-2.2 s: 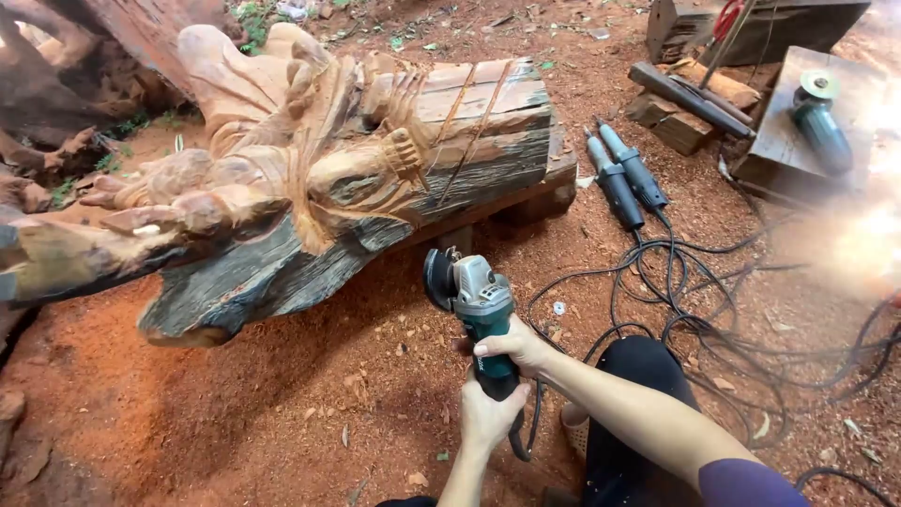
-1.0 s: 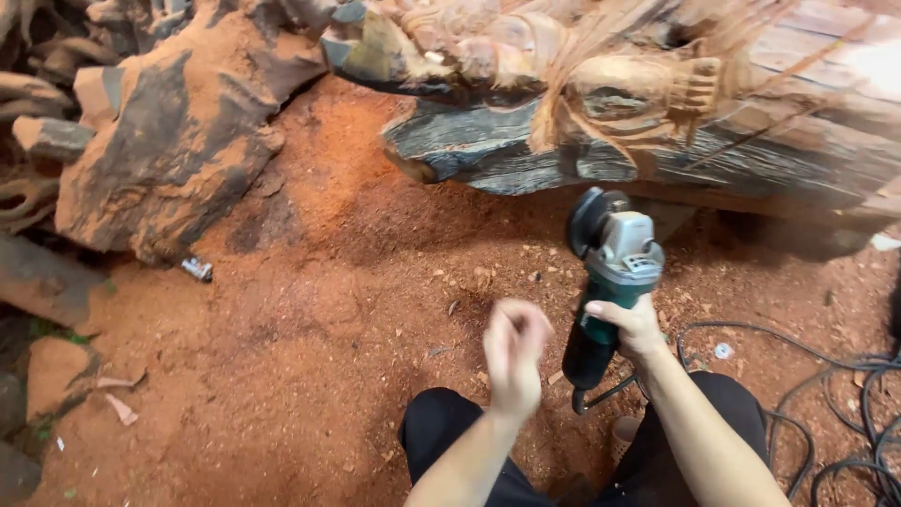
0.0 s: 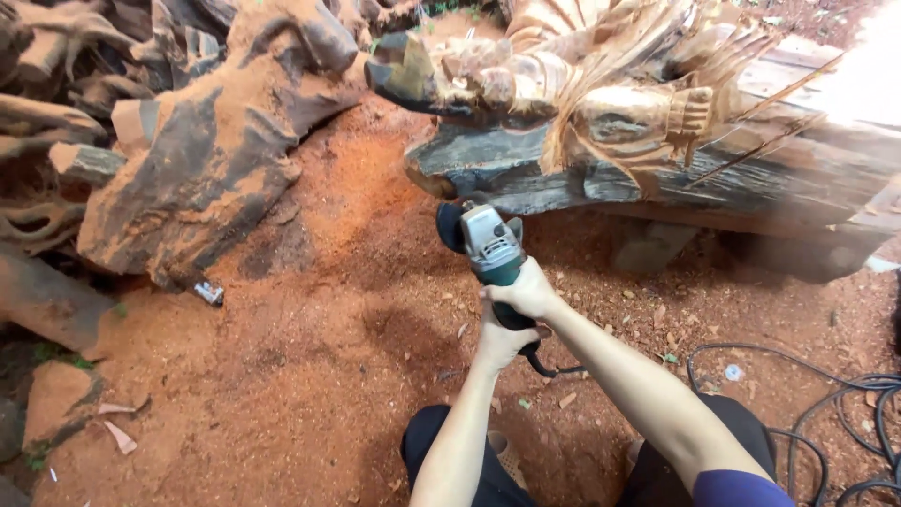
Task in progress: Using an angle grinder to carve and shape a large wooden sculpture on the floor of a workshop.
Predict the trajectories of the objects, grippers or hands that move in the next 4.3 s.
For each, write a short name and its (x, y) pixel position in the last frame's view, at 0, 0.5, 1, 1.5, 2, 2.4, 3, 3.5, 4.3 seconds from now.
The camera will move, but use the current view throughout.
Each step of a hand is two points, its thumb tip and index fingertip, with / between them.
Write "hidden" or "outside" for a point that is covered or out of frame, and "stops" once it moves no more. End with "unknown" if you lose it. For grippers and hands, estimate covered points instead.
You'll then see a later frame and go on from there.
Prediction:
teal and silver corded angle grinder: (497, 263) (495, 258) (501, 253) (509, 249) (512, 258) (489, 258) (490, 252) stops
left hand: (554, 335)/(522, 294) (533, 323)/(514, 302) (541, 319)/(521, 298) (545, 313)/(527, 294) (554, 322)/(535, 298) (548, 314)/(526, 292) (542, 309)/(521, 288) (534, 311)/(517, 290) (533, 310)/(517, 293)
right hand: (474, 293)/(485, 271) (471, 289)/(483, 266) (479, 285)/(489, 260) (483, 279)/(495, 251) (493, 288)/(502, 262) (471, 285)/(480, 271) stops

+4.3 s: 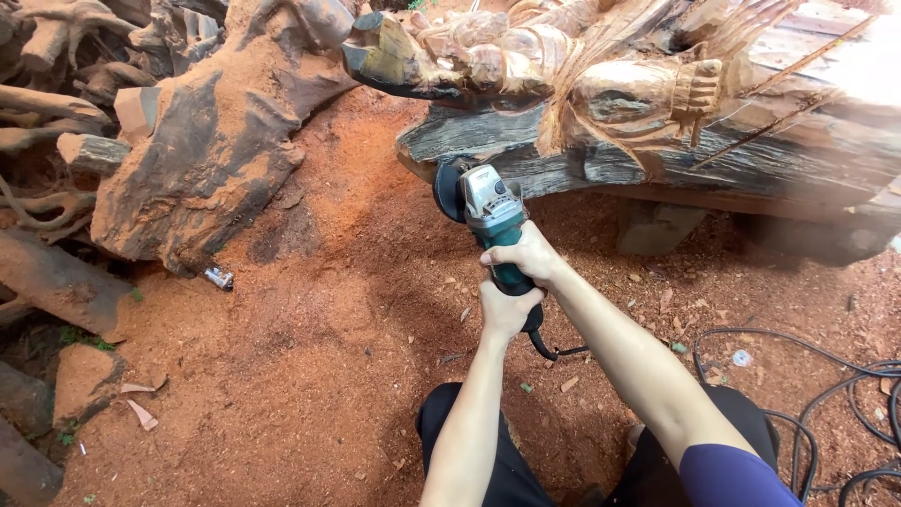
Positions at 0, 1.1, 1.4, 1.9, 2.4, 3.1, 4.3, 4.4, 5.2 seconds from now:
teal and silver corded angle grinder: (497, 230) (529, 228) (501, 246) (481, 248) (486, 239) (486, 233) (519, 250) (504, 245) (487, 234)
left hand: (542, 291)/(526, 274) (550, 302)/(529, 283) (553, 313)/(529, 282) (554, 302)/(535, 279) (557, 294)/(539, 275) (557, 289)/(536, 267) (586, 315)/(566, 289) (580, 307)/(559, 281) (561, 291)/(544, 271)
right hand: (472, 265)/(484, 248) (502, 257)/(506, 226) (473, 287)/(485, 262) (461, 279)/(479, 265) (463, 271)/(482, 259) (464, 266)/(480, 256) (491, 284)/(511, 270) (480, 278)/(501, 261) (471, 266)/(492, 250)

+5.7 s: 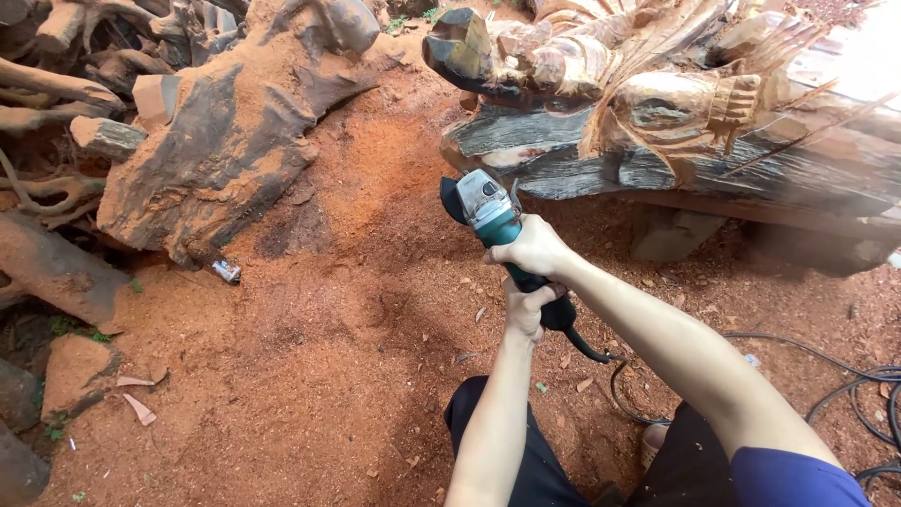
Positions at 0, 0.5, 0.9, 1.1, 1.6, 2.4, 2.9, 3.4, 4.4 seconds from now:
teal and silver corded angle grinder: (498, 231) (499, 233) (498, 232) (500, 230) (503, 228) (547, 232) (612, 259) (701, 250) (532, 266)
left hand: (567, 290)/(553, 272) (566, 291)/(552, 274) (565, 291)/(551, 273) (566, 291)/(552, 271) (565, 291)/(549, 269) (588, 308)/(574, 285) (617, 344)/(596, 293) (482, 191)/(488, 195) (583, 323)/(542, 292)
right hand: (483, 261)/(502, 249) (481, 261)/(501, 250) (482, 259)/(500, 250) (483, 258)/(500, 249) (485, 256)/(499, 249) (522, 267)/(532, 246) (577, 291)/(593, 253) (690, 276)/(682, 234) (510, 294)/(524, 274)

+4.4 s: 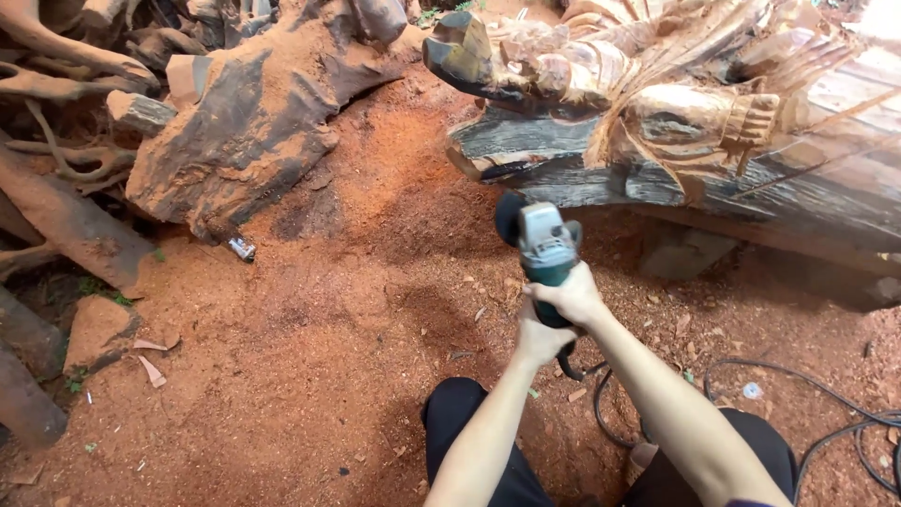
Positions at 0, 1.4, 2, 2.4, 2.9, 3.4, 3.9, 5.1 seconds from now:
teal and silver corded angle grinder: (546, 265) (541, 229) (520, 241) (516, 227) (521, 222) (531, 230) (533, 229) (544, 226)
left hand: (593, 328)/(555, 292) (565, 300)/(549, 274) (579, 305)/(556, 273) (573, 295)/(554, 267) (572, 291)/(555, 266) (563, 299)/(549, 278) stops
right hand: (520, 291)/(537, 273) (510, 252)/(527, 243) (496, 270)/(514, 256) (491, 255)/(510, 245) (497, 248)/(516, 242) (503, 254)/(519, 244) (506, 252)/(520, 242) (521, 248)/(533, 232)

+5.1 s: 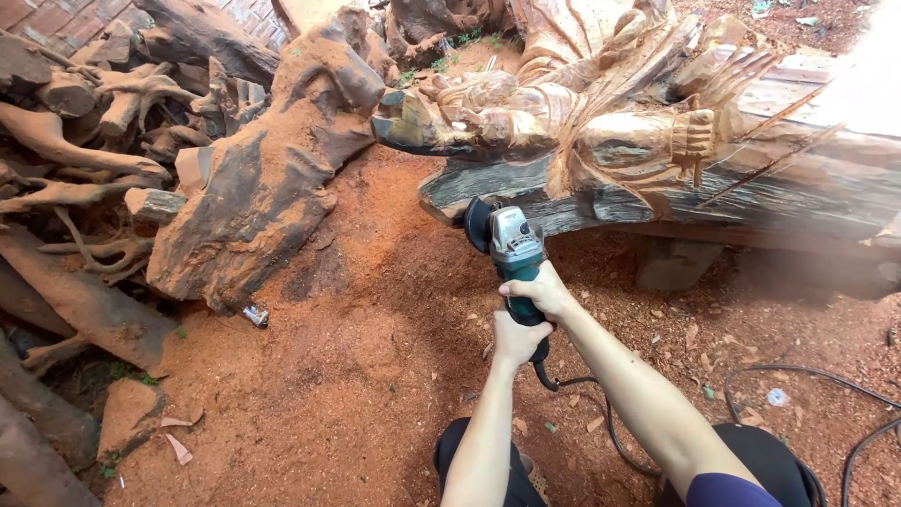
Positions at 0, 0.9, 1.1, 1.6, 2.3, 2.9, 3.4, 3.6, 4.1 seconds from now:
teal and silver corded angle grinder: (517, 265) (499, 278) (477, 286) (484, 265) (475, 263) (489, 254) (502, 269) (490, 267) (510, 256)
left hand: (549, 325)/(534, 307) (544, 334)/(529, 313) (543, 332)/(527, 311) (545, 323)/(529, 298) (542, 316)/(526, 295) (547, 313)/(530, 293) (570, 325)/(552, 299) (561, 321)/(543, 299) (554, 317)/(537, 296)
right hand: (495, 290)/(505, 273) (478, 309)/(491, 288) (465, 315)/(476, 296) (462, 296)/(479, 281) (459, 293)/(479, 277) (466, 283)/(484, 271) (484, 301)/(498, 285) (471, 299)/(487, 285) (483, 283)/(498, 276)

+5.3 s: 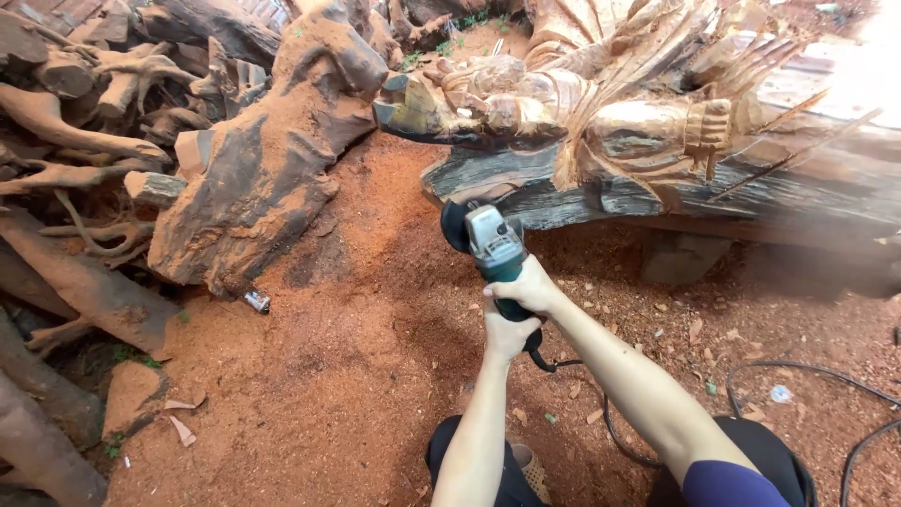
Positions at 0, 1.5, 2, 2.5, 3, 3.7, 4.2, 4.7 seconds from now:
teal and silver corded angle grinder: (498, 263) (513, 256) (536, 246) (518, 256) (531, 251) (496, 259) (521, 246) (525, 243)
left hand: (544, 320)/(522, 297) (545, 316)/(530, 295) (548, 315)/(538, 302) (547, 317)/(528, 297) (550, 316)/(533, 293) (543, 318)/(528, 296) (553, 311)/(538, 289) (557, 311)/(541, 289)
right hand: (481, 297)/(489, 269) (494, 287)/(504, 259) (509, 278)/(518, 251) (499, 285)/(508, 253) (508, 281)/(516, 251) (478, 289)/(491, 276) (494, 274)/(507, 263) (502, 273)/(511, 263)

